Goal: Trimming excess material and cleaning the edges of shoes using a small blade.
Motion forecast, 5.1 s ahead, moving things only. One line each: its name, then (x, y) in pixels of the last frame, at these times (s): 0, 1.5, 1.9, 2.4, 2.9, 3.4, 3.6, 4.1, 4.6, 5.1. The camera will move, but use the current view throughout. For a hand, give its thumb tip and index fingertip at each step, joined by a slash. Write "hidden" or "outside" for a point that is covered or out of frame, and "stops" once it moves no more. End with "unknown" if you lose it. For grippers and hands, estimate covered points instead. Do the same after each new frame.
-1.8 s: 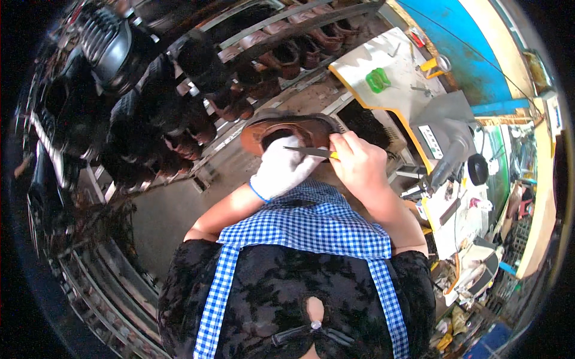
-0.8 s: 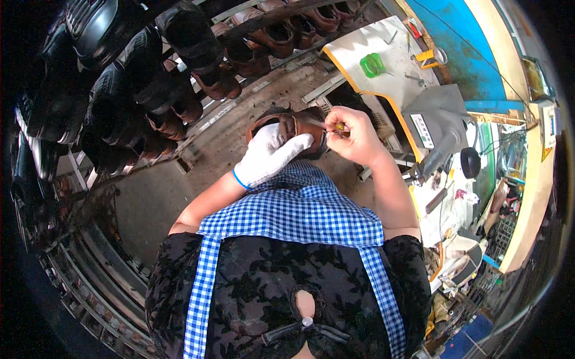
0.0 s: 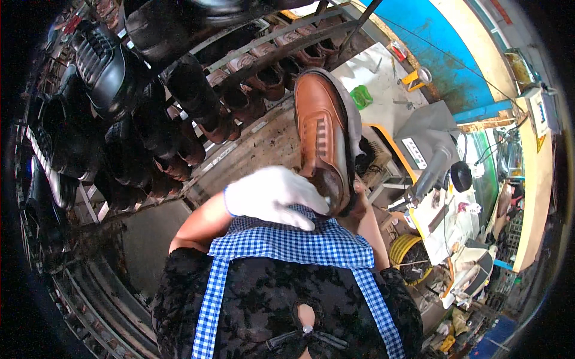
brown leather shoe: (323, 139) (279, 188) (279, 189) (283, 185) (282, 186) (280, 187) (280, 184) (290, 193) (280, 184) (278, 183)
small yellow-handled knife: hidden (353, 161) (354, 166) (354, 165) (355, 160) (346, 153) (344, 149) (329, 155) (349, 162) (343, 162)
left hand: (307, 222)/(318, 207) (303, 168)/(293, 129) (304, 167)/(293, 129) (307, 163)/(295, 127) unknown
right hand: (352, 181)/(331, 175) (373, 182)/(350, 160) (370, 188)/(350, 165) (367, 186)/(350, 162) (369, 180)/(350, 156) (364, 170)/(343, 152) (363, 167)/(341, 148) (357, 171)/(336, 150) (361, 176)/(351, 160) (355, 179)/(338, 159)

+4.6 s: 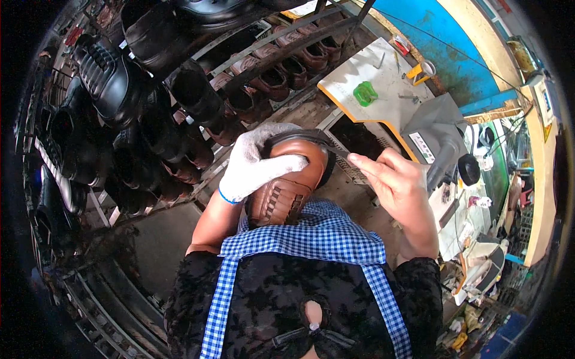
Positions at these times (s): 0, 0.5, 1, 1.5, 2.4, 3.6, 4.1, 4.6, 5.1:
small yellow-handled knife: (352, 158) (346, 158) (340, 155) (355, 170) (344, 156) (346, 165) (353, 156) (332, 172) (351, 169)
left hand: (302, 167)/(296, 132) (294, 163)/(288, 131) (306, 176)/(303, 143) (301, 171)/(297, 138) (293, 173)/(290, 137) unknown
right hand: (365, 172)/(354, 157) (359, 175)/(341, 155) (350, 169)/(334, 151) (350, 175)/(347, 154) (357, 172)/(345, 155) (362, 178)/(351, 163) (354, 163)/(351, 143) (351, 190)/(333, 175) (366, 185)/(356, 170)

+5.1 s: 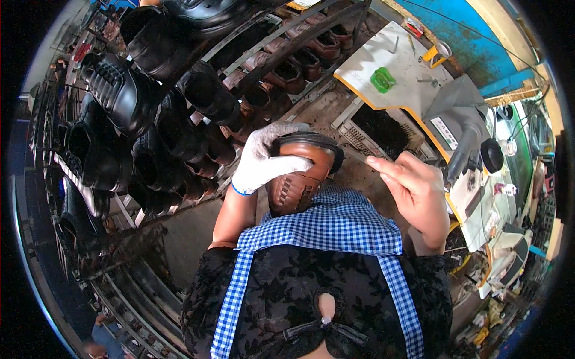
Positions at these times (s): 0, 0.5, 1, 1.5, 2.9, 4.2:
brown leather shoe: (299, 177) (296, 171) (297, 171) (296, 167) (301, 165) (235, 188)
small yellow-handled knife: (367, 160) (367, 149) (326, 144) (335, 148) hidden (273, 156)
left hand: (308, 166)/(305, 132) (303, 158)/(294, 125) (315, 155)/(308, 126) (305, 151)/(294, 120) (270, 140)/(277, 147) (227, 184)/(221, 182)
right hand: (384, 176)/(371, 160) (374, 162)/(366, 142) (335, 145)/(330, 132) (343, 147)/(350, 136) (324, 198)/(334, 168) (276, 158)/(271, 155)

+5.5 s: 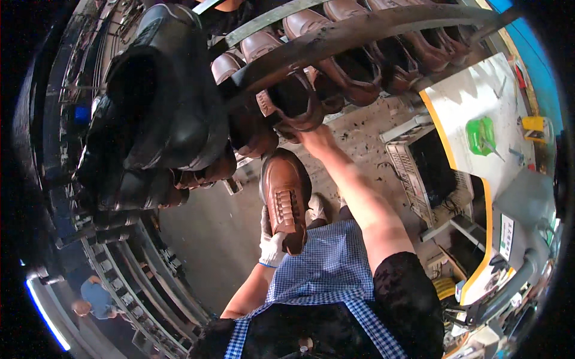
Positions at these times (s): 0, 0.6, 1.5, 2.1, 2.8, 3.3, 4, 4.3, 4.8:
brown leather shoe: (286, 199) (334, 145) hidden hidden hidden hidden hidden hidden hidden
left hand: (288, 229)/(271, 205) (329, 160)/(315, 143) (312, 230)/(302, 215) (260, 240)/(261, 222) (248, 242)/(237, 215) (229, 222)/(208, 204) (136, 253)/(116, 260) (120, 232)/(92, 235) (123, 215)/(114, 212)
right hand: (311, 128)/(306, 126) (378, 102)/(376, 102) (370, 234)/(371, 234) (390, 274)/(376, 279) unknown

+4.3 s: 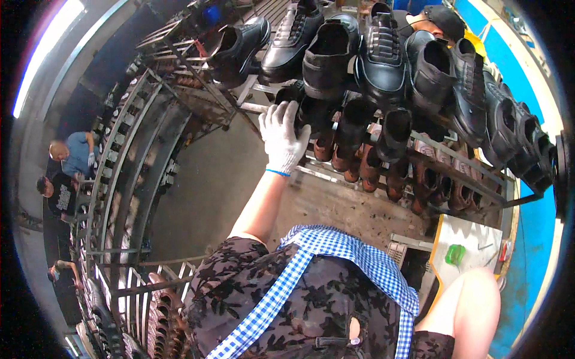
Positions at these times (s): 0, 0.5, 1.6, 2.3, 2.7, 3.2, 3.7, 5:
black leather shoe: (287, 97) (287, 97) (297, 169) (321, 174) (319, 174) (319, 191) (331, 199) (333, 206)
left hand: (306, 127)/(294, 103) (291, 118)/(285, 110) (333, 203)/(326, 197) (295, 158)/(273, 139) (304, 161)/(281, 133) (335, 184)/(328, 146) (355, 198)/(353, 164) (358, 206)/(354, 173)
right hand: (487, 290)/(486, 282) (494, 238)/(488, 252) (341, 185)/(332, 171) (375, 183)/(350, 188) (354, 190)/(340, 194) (358, 168)/(353, 158) (374, 185)/(374, 180) (374, 194)/(375, 185)

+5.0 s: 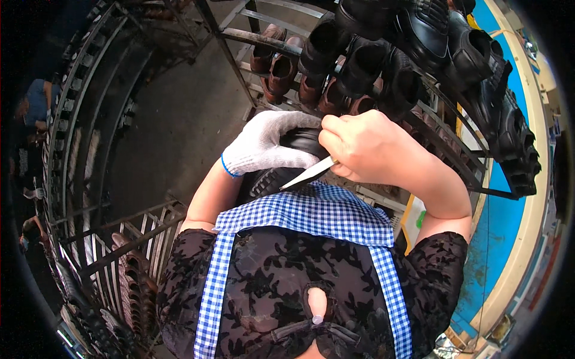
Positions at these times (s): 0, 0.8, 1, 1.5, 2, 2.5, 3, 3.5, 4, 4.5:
small yellow-handled knife: (316, 170) (358, 145) (342, 147) (312, 152) (314, 136) (317, 121) hidden hidden hidden (328, 147)
black leather shoe: (283, 166) (270, 149) (249, 120) (272, 94) (304, 39) (286, 34) stops
black leather shoe: (323, 47) (323, 47) (323, 47) (323, 47) (323, 47) (323, 47) (316, 117) (321, 132) (339, 54) (341, 52)
left hand: (314, 168)/(315, 124) (288, 142)/(287, 103) (223, 80)/(236, 62) (241, 71)/(235, 64) (296, 45)/(289, 32) (337, 73)/(332, 61) (296, 100)/(274, 70) (305, 116)/(293, 77) (321, 85)/(319, 53) (362, 80)/(370, 62)
right hand: (336, 155)/(338, 144) (339, 155)/(340, 125) (315, 155)/(319, 123) (315, 121)/(290, 137) (304, 64)/(282, 70) (334, 93)/(310, 94) (336, 155)/(320, 151) (337, 162)/(325, 160) (330, 83)/(303, 80) (337, 118)/(326, 113)

